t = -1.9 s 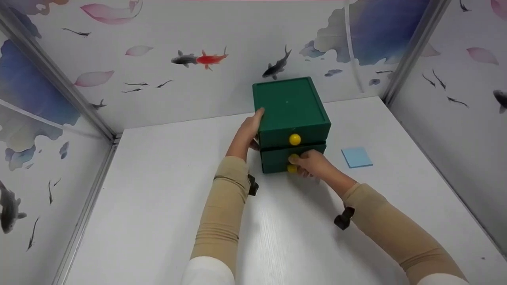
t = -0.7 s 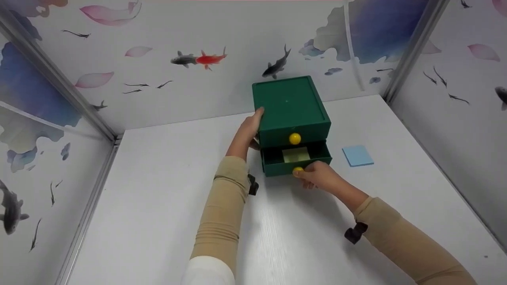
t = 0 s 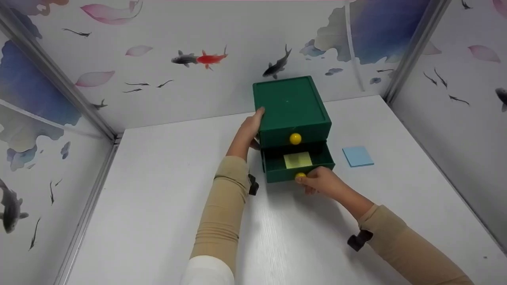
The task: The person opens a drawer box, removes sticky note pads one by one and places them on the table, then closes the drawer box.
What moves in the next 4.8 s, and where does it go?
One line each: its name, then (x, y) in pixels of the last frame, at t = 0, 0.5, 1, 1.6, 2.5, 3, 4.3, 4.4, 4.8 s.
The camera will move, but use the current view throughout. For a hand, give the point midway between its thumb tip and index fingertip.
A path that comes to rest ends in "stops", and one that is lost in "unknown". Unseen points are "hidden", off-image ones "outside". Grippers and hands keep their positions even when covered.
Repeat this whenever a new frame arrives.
green drawer with yellow knob: (297, 162) (298, 164) (299, 167) (300, 170) (300, 173) stops
right hand: (303, 185) (304, 190) (306, 195) (306, 200) (308, 210) (308, 213) (312, 193) (312, 190) (310, 177)

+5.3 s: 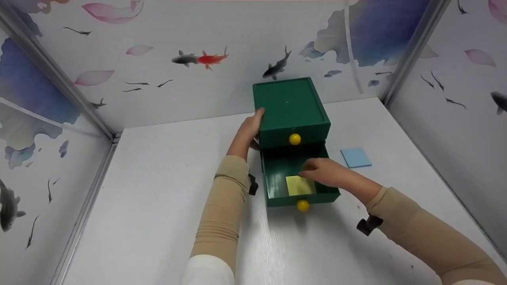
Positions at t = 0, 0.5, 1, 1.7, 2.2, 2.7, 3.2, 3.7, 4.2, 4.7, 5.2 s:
yellow sticky note pad: (300, 185) (300, 185) (300, 185) (301, 184) (301, 185) (302, 185) (302, 185) (308, 181) (314, 172) (323, 167) (337, 162)
right hand: (303, 173) (302, 179) (302, 179) (304, 180) (306, 182) (311, 187) (311, 186) (314, 176) (320, 166) (329, 161) (344, 156)

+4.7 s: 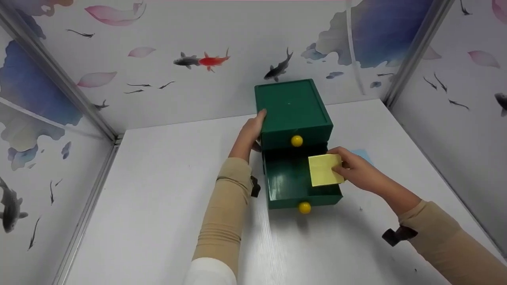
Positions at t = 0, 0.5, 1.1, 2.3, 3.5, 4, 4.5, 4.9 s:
yellow sticky note pad: (326, 169) (340, 165) (362, 155) (374, 155) (381, 155) (383, 154) (386, 152) (386, 151)
right hand: (331, 163) (346, 158) (368, 151) (384, 149) (392, 153) (394, 151) stops

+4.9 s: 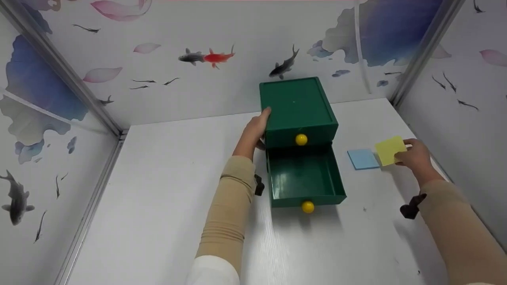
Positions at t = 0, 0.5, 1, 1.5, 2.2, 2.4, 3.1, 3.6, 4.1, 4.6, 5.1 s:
right hand: (402, 150) (401, 151) (402, 152) (403, 157) (401, 158) (401, 157) (391, 152) (376, 150) (359, 157) (350, 168) (347, 177)

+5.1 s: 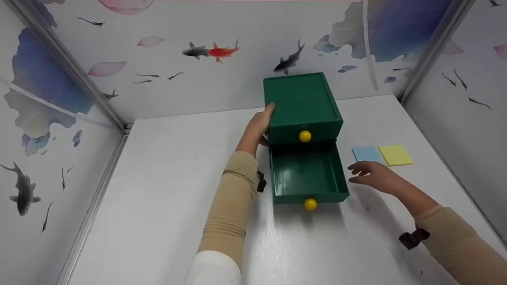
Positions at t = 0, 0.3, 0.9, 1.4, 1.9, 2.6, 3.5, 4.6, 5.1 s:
green drawer with yellow knob: (308, 173) (308, 173) (308, 173) (308, 173) (308, 170) (307, 163) (304, 157) (303, 153) (302, 151)
right hand: (351, 175) (349, 183) (343, 194) (340, 189) (341, 186) (339, 182) (337, 169) (334, 159) (332, 155)

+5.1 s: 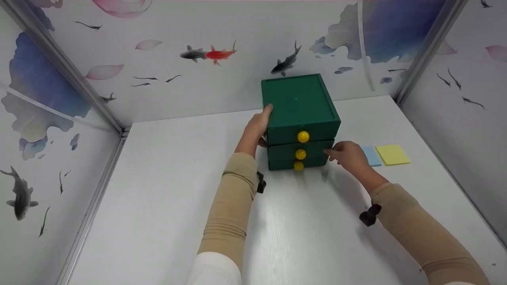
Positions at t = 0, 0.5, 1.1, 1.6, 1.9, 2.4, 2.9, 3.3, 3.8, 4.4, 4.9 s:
right hand: (330, 155) (329, 154) (319, 160) (305, 170) (302, 171) (303, 169) (304, 171) (306, 178) (306, 181) (308, 187) (309, 190)

